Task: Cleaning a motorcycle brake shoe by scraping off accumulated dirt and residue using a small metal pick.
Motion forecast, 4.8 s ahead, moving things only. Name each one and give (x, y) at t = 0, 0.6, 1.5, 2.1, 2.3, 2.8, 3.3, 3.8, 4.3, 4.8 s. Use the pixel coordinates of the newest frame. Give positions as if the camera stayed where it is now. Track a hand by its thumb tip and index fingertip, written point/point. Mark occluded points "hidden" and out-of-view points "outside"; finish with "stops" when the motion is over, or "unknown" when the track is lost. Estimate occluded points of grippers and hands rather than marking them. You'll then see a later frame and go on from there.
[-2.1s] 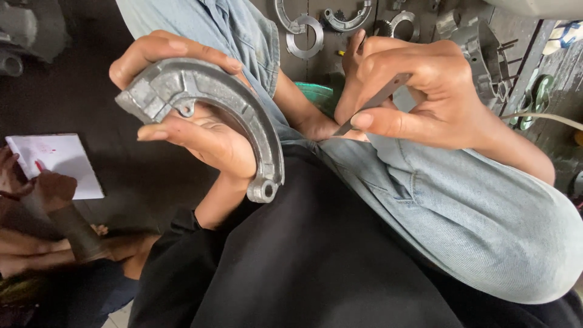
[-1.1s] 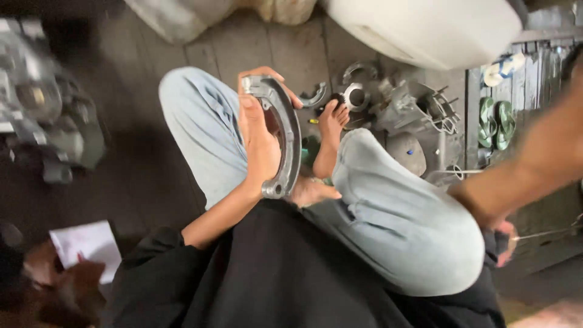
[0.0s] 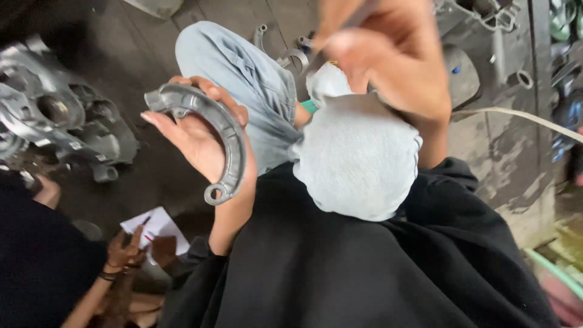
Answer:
curved grey metal brake shoe: (221, 118) (272, 121) (386, 181) (380, 129) (384, 120) (388, 126) (407, 122) (343, 82) (356, 101) (353, 104)
thin flat metal scraper blade: (344, 29) hidden hidden hidden hidden hidden hidden (375, 128) (397, 131) (398, 128)
left hand: (143, 122)/(190, 85) (206, 95)/(251, 82) (342, 95)/(409, 122) (333, 47)/(398, 64) (347, 38)/(408, 68) (376, 66)/(373, 53) (389, 124)/(364, 21) (369, 126)/(388, 65) (341, 113)/(396, 100) (344, 111)/(346, 139)
right hand: (341, 54)/(337, 36) (367, 73)/(370, 70) (471, 154)/(482, 141) (390, 190)/(397, 172) (357, 183)/(361, 175) (379, 198)/(388, 187) (473, 151)/(472, 131) (373, 124)/(387, 117) (408, 121)/(410, 115) (384, 132)/(387, 118)

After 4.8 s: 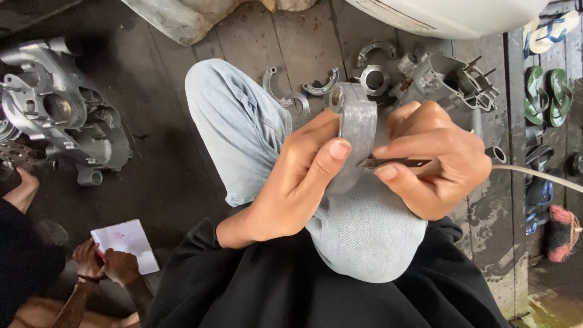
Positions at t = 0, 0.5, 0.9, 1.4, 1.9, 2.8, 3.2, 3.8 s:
curved grey metal brake shoe: (355, 138) (361, 153) (361, 160) (354, 161) (363, 164) stops
thin flat metal scraper blade: (396, 163) (391, 171) (386, 170) (379, 173) (386, 175) stops
left hand: (345, 144)/(347, 167) (352, 163)/(331, 189) (353, 172)/(350, 196) (349, 180)/(348, 198) (360, 189)/(348, 197) (363, 188)/(357, 187) (361, 186)/(355, 183) (363, 187)/(358, 169)
right hand: (383, 165)/(387, 153) (382, 172)/(400, 168) (379, 173)/(399, 166) (375, 178)/(382, 173) (391, 173)/(397, 171) (392, 174)/(397, 172) (394, 173)/(399, 173) (394, 176)/(400, 178)

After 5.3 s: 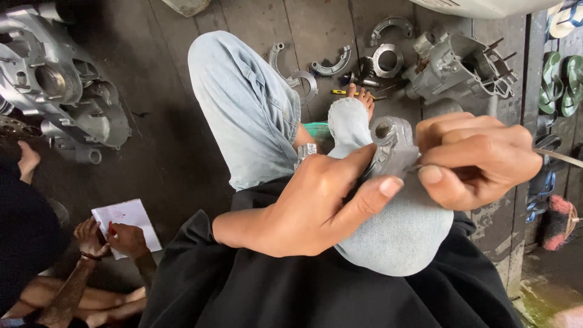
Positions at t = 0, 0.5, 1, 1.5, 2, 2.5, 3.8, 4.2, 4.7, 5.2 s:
curved grey metal brake shoe: (392, 159) (389, 166) (389, 168) (388, 166) (386, 162) (385, 163) (385, 164) (384, 163) (381, 162) (378, 157)
left hand: (393, 189)/(380, 171) (405, 197)/(380, 174) (411, 204)/(384, 170) (400, 194)/(377, 164) (400, 191)/(383, 156) (397, 190)/(377, 159) (399, 191)/(377, 160) (399, 191)/(377, 163) (402, 195)/(383, 162) (402, 193)/(388, 168)
right hand: (426, 166)/(429, 170) (420, 172)/(428, 173) (429, 162)/(433, 165) (419, 167)/(422, 170) (422, 160)/(425, 163) (420, 170)/(423, 167) (420, 163)/(423, 165) (415, 170)/(419, 168) (421, 159)/(428, 163) (417, 159)/(422, 161)

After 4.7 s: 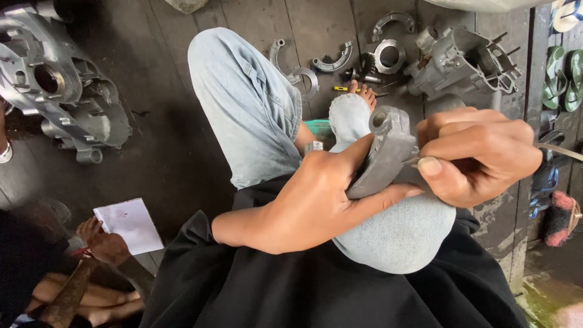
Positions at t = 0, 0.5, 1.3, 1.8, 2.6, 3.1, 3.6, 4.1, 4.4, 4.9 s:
curved grey metal brake shoe: (383, 159) (379, 155) (376, 154) (375, 156) (375, 156) (373, 154) (372, 154) (370, 153) stops
thin flat metal scraper blade: (415, 160) (411, 158) (409, 158) (407, 162) (408, 160) (405, 159) (402, 159) (406, 152) (401, 159) (400, 157)
right hand: (422, 157)/(430, 161) (419, 156)/(424, 159) (413, 158)/(422, 158) (409, 162)/(420, 161) (414, 160)/(423, 161) (406, 160)/(418, 159) (402, 162)/(415, 160) (412, 154)/(425, 158) (406, 159)/(419, 159) (403, 158)/(416, 157)

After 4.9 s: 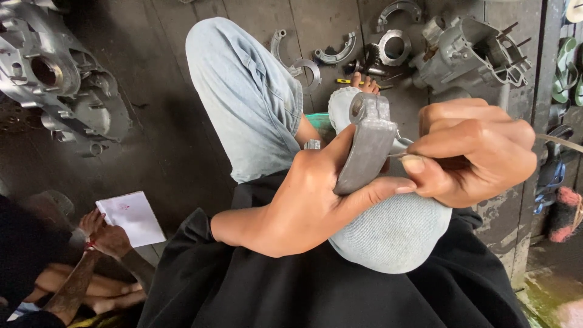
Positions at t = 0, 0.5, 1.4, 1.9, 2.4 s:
curved grey metal brake shoe: (368, 150) (366, 150) (368, 151) (366, 138) (277, 7)
thin flat metal scraper blade: (402, 155) (400, 154) (400, 157) (415, 152) (365, 26)
left hand: (399, 190)/(378, 158) (396, 189)/(374, 161) (401, 187)/(385, 162) (400, 172)/(383, 151) (290, 7)/(290, 10)
right hand: (405, 156)/(419, 155) (399, 160)/(414, 155) (400, 163)/(414, 159) (426, 141)/(427, 147) (373, 39)/(367, 30)

